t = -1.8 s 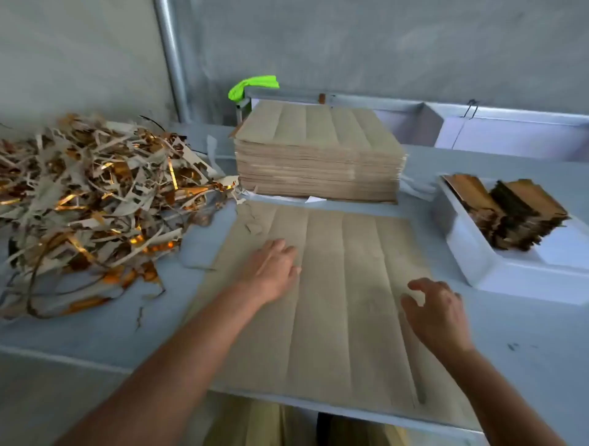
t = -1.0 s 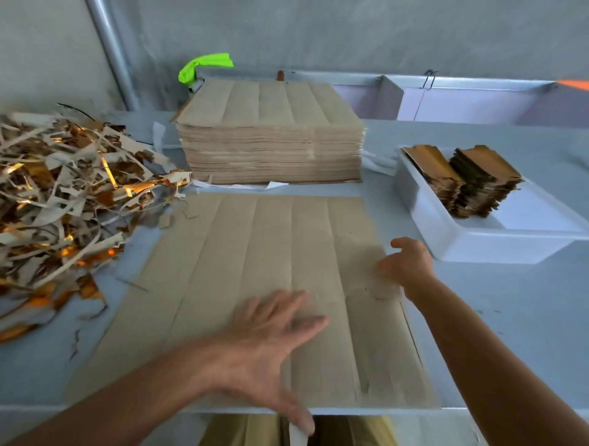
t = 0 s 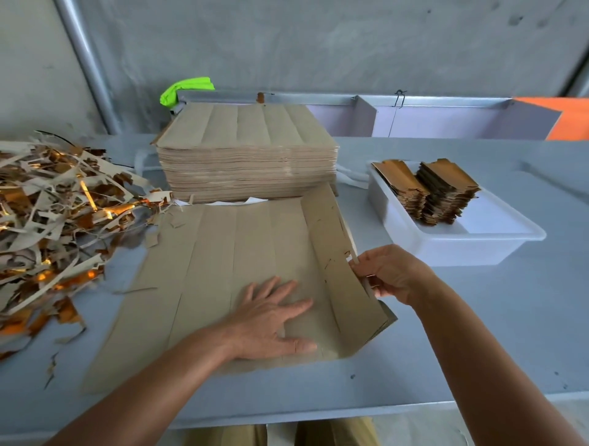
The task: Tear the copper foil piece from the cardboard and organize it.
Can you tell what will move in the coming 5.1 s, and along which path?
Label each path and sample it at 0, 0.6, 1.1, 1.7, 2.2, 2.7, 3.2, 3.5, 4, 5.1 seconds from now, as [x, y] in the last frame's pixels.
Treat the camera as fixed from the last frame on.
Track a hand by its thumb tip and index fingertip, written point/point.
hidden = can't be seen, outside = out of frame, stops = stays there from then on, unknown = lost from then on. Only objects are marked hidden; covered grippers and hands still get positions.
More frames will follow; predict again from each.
large die-cut cardboard sheet with copper foil backing: [248, 280] [247, 281] [245, 279] [245, 281] [244, 279] [241, 278] [242, 279] [240, 280] stops
bunch of die-cut copper foil cardboard pieces: hidden hidden hidden hidden hidden hidden hidden hidden [332, 280] [325, 231]
left hand: [315, 346]/[314, 294] [350, 272]/[328, 286] [300, 288]/[308, 294] [315, 256]/[316, 284] [309, 264]/[308, 281] [302, 255]/[307, 261] [320, 240]/[314, 269] [293, 241]/[297, 265] [288, 262]/[294, 267] [299, 243]/[308, 242]
right hand: [348, 269]/[349, 275] [347, 250]/[346, 270] [348, 238]/[341, 245] [341, 252]/[335, 269] [314, 268]/[323, 239] [363, 290]/[354, 269] [287, 287]/[304, 270] [286, 291]/[303, 271] [345, 274]/[334, 283] [329, 248]/[320, 226]

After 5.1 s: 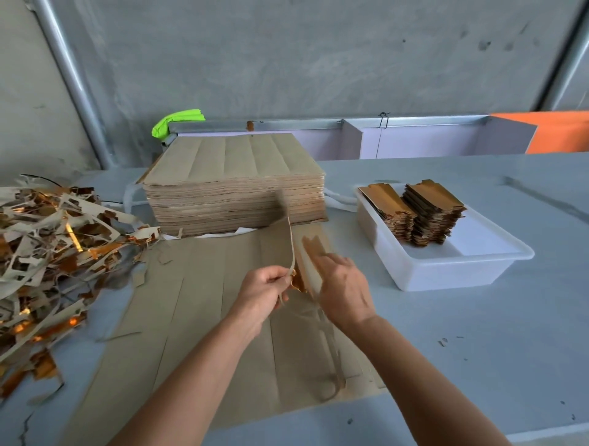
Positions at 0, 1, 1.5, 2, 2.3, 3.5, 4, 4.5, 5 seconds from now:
large die-cut cardboard sheet with copper foil backing: [225, 317] [223, 304] [225, 298] [220, 295] [222, 296] [225, 285] [223, 282] [225, 279] [210, 291]
bunch of die-cut copper foil cardboard pieces: [315, 262] [307, 234] [335, 240] [308, 258] [320, 270] [295, 216] [295, 228] [302, 233] [315, 238]
left hand: [289, 277]/[298, 276] [296, 271]/[298, 280] [298, 269]/[292, 278] [275, 251]/[279, 256] [281, 247]/[283, 251] [283, 226]/[289, 233] [280, 229]/[284, 236] [297, 242]/[298, 249] [231, 255]/[242, 259]
right hand: [320, 280]/[309, 257] [295, 241]/[301, 249] [314, 230]/[329, 241] [292, 265]/[292, 256] [311, 248]/[313, 247] [289, 240]/[286, 223] [279, 239]/[278, 233] [299, 223]/[297, 229] [320, 229]/[324, 213]

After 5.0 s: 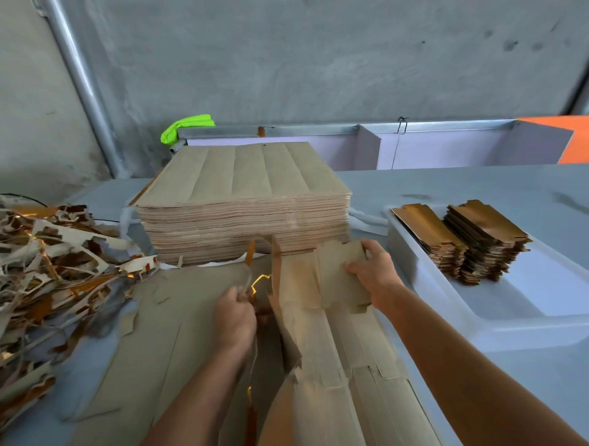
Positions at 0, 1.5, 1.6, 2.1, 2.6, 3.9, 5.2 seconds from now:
large die-cut cardboard sheet with copper foil backing: [212, 342] [228, 351] [232, 348] [233, 349] [214, 365] [231, 377] [233, 414]
bunch of die-cut copper foil cardboard pieces: [341, 274] [297, 270] [290, 268] [315, 260] [310, 266] [304, 312] [361, 283]
left hand: [239, 294]/[252, 300] [253, 270]/[223, 270] [255, 258]/[238, 225] [200, 264]/[212, 259] [323, 307]/[279, 263] [280, 298]/[274, 276] [294, 367]/[297, 375]
right hand: [348, 264]/[351, 243] [297, 261]/[295, 264] [294, 260]/[291, 266] [323, 259]/[325, 259] [304, 281]/[304, 271] [285, 291]/[296, 305] [369, 270]/[369, 279]

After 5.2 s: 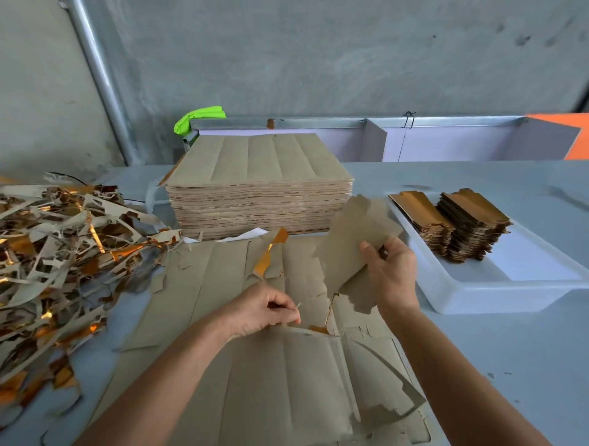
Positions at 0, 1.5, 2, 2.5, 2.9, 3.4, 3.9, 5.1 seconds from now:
large die-cut cardboard sheet with copper foil backing: [253, 340] [256, 336] [256, 336] [256, 342] [245, 344] [233, 346] [234, 351] [237, 351]
bunch of die-cut copper foil cardboard pieces: [357, 250] [412, 226] [401, 280] [376, 303] [334, 347] [290, 371] [323, 345] [352, 328]
thin foil-backed cardboard offcut strip: [387, 377] [337, 421] [337, 421] [240, 328] [257, 315] [248, 323] [295, 422] outside
left hand: [300, 315]/[302, 320] [295, 348]/[286, 319] [317, 377]/[311, 351] [222, 243]/[219, 250] [167, 251]/[168, 261] [204, 266]/[199, 280] [253, 321]/[237, 312] [216, 298]/[211, 284]
right hand: [364, 239]/[364, 247] [425, 220]/[434, 209] [414, 269]/[423, 252] [387, 287]/[386, 265] [324, 314]/[314, 317] [272, 297]/[276, 332] [314, 317]/[320, 318] [362, 303]/[366, 250]

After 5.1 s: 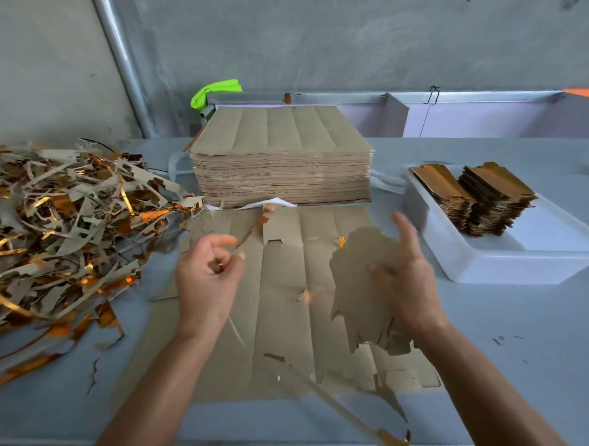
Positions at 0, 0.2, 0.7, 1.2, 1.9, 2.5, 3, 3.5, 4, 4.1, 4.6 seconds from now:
large die-cut cardboard sheet with copper foil backing: [262, 299] [258, 298] [266, 301] [266, 301] [266, 301] [266, 301] [247, 302] stops
bunch of die-cut copper foil cardboard pieces: [368, 287] [356, 293] [367, 301] [394, 307] [418, 301] [370, 338] [320, 340] [346, 308] [337, 322] [337, 324] [344, 330]
thin foil-backed cardboard offcut strip: [322, 394] [299, 369] [325, 423] [325, 423] [353, 396] [294, 245] [321, 267] outside [358, 366] [357, 359] [277, 433]
left hand: [242, 253]/[237, 240] [207, 232]/[199, 221] [299, 316]/[269, 288] outside/[402, 363] [383, 364]/[388, 363] [293, 166]/[298, 178] [326, 195]/[331, 196] [388, 388]/[389, 388] [318, 365]/[339, 329] [325, 362]/[335, 330] [328, 287]/[306, 262]
right hand: [379, 264]/[386, 215] [368, 266]/[346, 253] [383, 273]/[363, 261] [413, 282]/[391, 269] [434, 278]/[420, 265] [386, 318]/[366, 303] [317, 261]/[298, 311] [343, 299]/[342, 303] [329, 289]/[321, 303] [332, 299]/[324, 309] [348, 299]/[350, 304]

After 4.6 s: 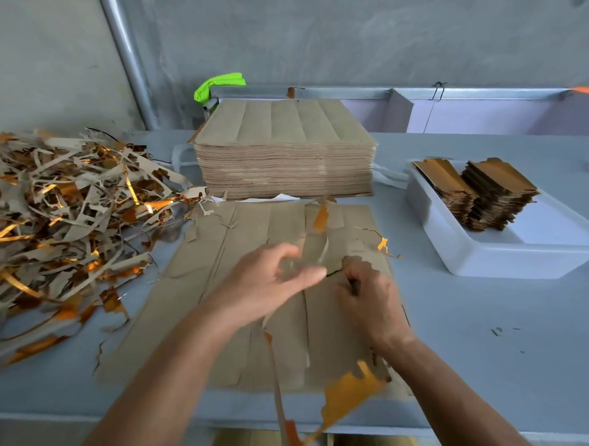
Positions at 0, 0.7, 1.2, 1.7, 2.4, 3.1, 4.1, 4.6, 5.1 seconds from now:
bunch of die-cut copper foil cardboard pieces: [345, 317] [347, 300] [401, 283] [422, 243] [362, 254] [341, 255] [334, 258] [343, 257] [356, 258]
thin foil-backed cardboard offcut strip: [281, 405] [280, 392] stops
left hand: [330, 273]/[308, 251] [280, 246]/[279, 247] [280, 255]/[278, 253] [284, 252]/[282, 253] [308, 244]/[311, 232] [352, 264]/[332, 228] [227, 247]/[212, 223] [316, 259]/[316, 261] [317, 252]/[313, 261]
right hand: [349, 288]/[351, 293] [363, 290]/[365, 300] [437, 270]/[432, 282] [462, 225]/[471, 202] [377, 248]/[364, 230] [349, 243]/[346, 245] [348, 239]/[346, 239] [346, 234]/[347, 233] [359, 250]/[358, 243]

